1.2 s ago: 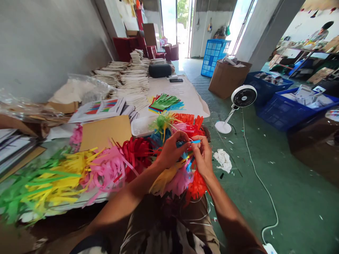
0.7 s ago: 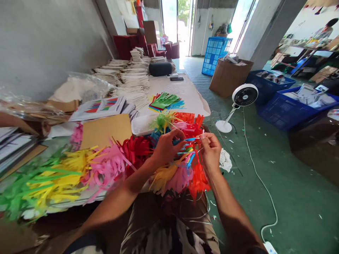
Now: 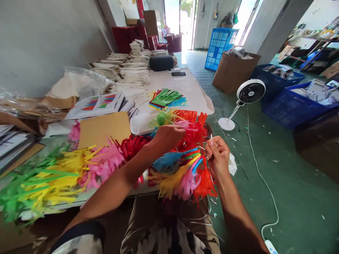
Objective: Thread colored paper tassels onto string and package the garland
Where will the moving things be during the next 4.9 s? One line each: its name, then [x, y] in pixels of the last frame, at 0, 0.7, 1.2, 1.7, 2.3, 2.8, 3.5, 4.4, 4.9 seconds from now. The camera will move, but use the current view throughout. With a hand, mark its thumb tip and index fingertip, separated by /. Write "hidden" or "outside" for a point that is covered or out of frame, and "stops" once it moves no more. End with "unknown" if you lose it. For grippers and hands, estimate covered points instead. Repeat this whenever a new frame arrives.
blue paper tassel: [169, 161] [168, 164] hidden hidden [172, 166] [171, 166] [172, 169] [174, 164] [176, 161]
red paper tassel: hidden [183, 138] [191, 142] [193, 140] [192, 138] [191, 140] [190, 142] stops
long white string: [206, 146] [207, 146] [202, 140] [202, 139] [203, 139] [202, 139] [200, 140] [209, 143] [215, 151]
left hand: [184, 138]/[180, 143] [192, 112]/[189, 112] [197, 139]/[198, 137] [196, 140]/[198, 138] [198, 140]/[198, 140] [192, 134]/[193, 135] [194, 137]/[195, 138] [190, 142]/[192, 142] [183, 144]/[186, 146]
right hand: [210, 139]/[210, 145] [211, 142]/[211, 145] [204, 138]/[203, 138] [202, 138]/[201, 139] [202, 138]/[201, 139] [201, 139]/[201, 137] [199, 140]/[204, 129] [220, 137]/[215, 142] [228, 145]/[225, 149]

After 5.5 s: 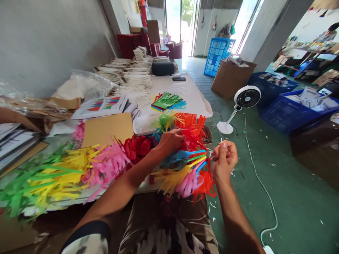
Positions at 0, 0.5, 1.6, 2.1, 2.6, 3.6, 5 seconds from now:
blue paper tassel: [178, 157] [181, 157] [176, 156] [177, 161] [176, 164] hidden hidden
pink paper tassel: hidden [152, 144] [150, 142] [191, 146] [191, 147] [188, 145] [190, 148]
long white string: [212, 150] [216, 149] [208, 144] [214, 141] [211, 143] [198, 138] [199, 138]
left hand: [182, 141]/[183, 143] [147, 139]/[150, 132] [160, 132]/[159, 129] [200, 142]/[197, 142] [200, 144]/[197, 143] [194, 135]/[191, 137] [194, 145]/[194, 145]
right hand: [224, 142]/[221, 147] [229, 141]/[225, 146] [213, 140]/[210, 143] [204, 137]/[203, 136] [201, 139]/[200, 141] [196, 139]/[198, 148] [198, 139]/[196, 143]

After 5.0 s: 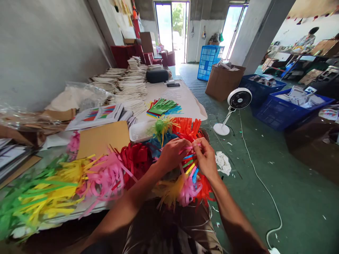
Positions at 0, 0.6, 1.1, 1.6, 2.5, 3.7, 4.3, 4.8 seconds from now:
multicolored paper tassel bunch: [186, 188] [188, 186] [185, 181] [184, 183] [186, 187] stops
blue paper tassel: hidden [172, 170] [170, 166] [168, 168] [168, 170] [167, 173] [164, 175] [164, 176]
pink paper tassel: [186, 152] [178, 154] [166, 154] [165, 156] [161, 165] hidden hidden hidden
yellow paper tassel: [165, 125] [165, 125] [165, 125] [161, 129] [180, 154] stops
long white string: [194, 142] [204, 147] [202, 144] [201, 145] [198, 142] [192, 145] [190, 149] [192, 153]
left hand: [190, 149]/[190, 149] [180, 156]/[179, 155] [161, 138]/[164, 140] [158, 119]/[156, 119] [194, 145]/[189, 145] [190, 150]/[187, 151] [190, 156]/[179, 160] [189, 157]/[185, 160]
right hand: [194, 143]/[192, 147] [210, 137]/[210, 140] [206, 137]/[207, 140] [205, 139]/[205, 143] [194, 142]/[193, 143] [188, 145]/[188, 145] [185, 150]/[186, 152] [181, 153]/[180, 150]

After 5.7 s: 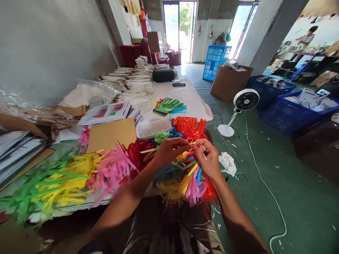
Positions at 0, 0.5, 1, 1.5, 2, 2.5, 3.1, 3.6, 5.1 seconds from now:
blue paper tassel: [171, 171] [171, 170] [174, 167] [175, 167] [176, 168] [177, 168] [173, 167] [172, 168] hidden
yellow paper tassel: [183, 153] [184, 150] [180, 149] [183, 148] [183, 150] [179, 150] [177, 150] [177, 150] [160, 151]
light green paper tassel: [162, 138] [162, 138] [162, 138] [162, 138] [162, 138] [162, 138] [151, 140] [145, 144] [184, 152]
long white string: [196, 145] [201, 148] [196, 141] [195, 144] [196, 141] [206, 144] [210, 146] [211, 146] [202, 142]
left hand: [191, 147]/[190, 148] [191, 150]/[186, 146] [189, 140]/[184, 140] [191, 144]/[188, 144] [193, 149]/[192, 152] [185, 149]/[188, 143] [149, 130]/[150, 122] [144, 131]/[151, 126] [196, 142]/[194, 144]
right hand: [194, 146]/[194, 146] [195, 144]/[194, 146] [196, 143]/[196, 148] [194, 143]/[195, 149] [197, 143]/[196, 147] [211, 138]/[211, 141] [215, 139]/[215, 142] [214, 140]/[215, 143] [198, 141]/[197, 140]

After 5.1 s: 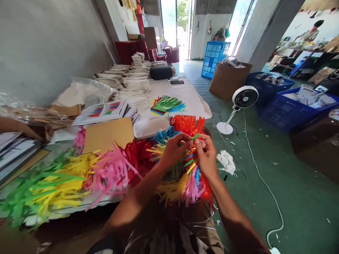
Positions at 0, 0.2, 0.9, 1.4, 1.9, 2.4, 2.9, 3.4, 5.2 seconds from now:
light green paper tassel: [182, 152] [182, 154] [179, 155] [179, 158] [178, 161] [176, 163] [173, 166] [164, 162] hidden
long white string: [200, 141] [200, 142] [199, 141] [194, 141] [194, 141] [198, 141] [199, 138] [207, 153] [240, 168]
left hand: [195, 141]/[192, 143] [194, 142]/[192, 142] [190, 139]/[186, 139] [190, 142]/[188, 142] [191, 146]/[190, 147] [189, 148]/[188, 143] [201, 163]/[198, 153] [206, 182]/[198, 168] unknown
right hand: [196, 140]/[195, 139] [196, 141]/[195, 145] [197, 141]/[194, 147] [192, 141]/[190, 150] [191, 144]/[193, 139] [200, 137]/[195, 139] [200, 123]/[195, 129] [216, 122]/[208, 128] outside/[333, 220]

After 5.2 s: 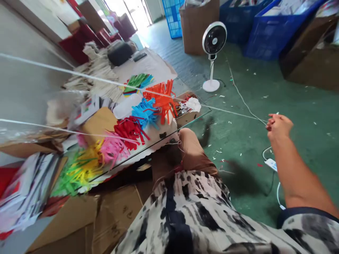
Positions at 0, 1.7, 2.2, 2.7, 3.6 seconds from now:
multicolored paper tassel bunch: hidden hidden hidden [93, 164] [97, 119]
light green paper tassel: hidden hidden hidden [75, 165] [85, 125]
long white string: [207, 107] [37, 136] [104, 136] [153, 137] [116, 97]
right hand: [274, 105]/[270, 108] [129, 150]/[150, 147] unknown

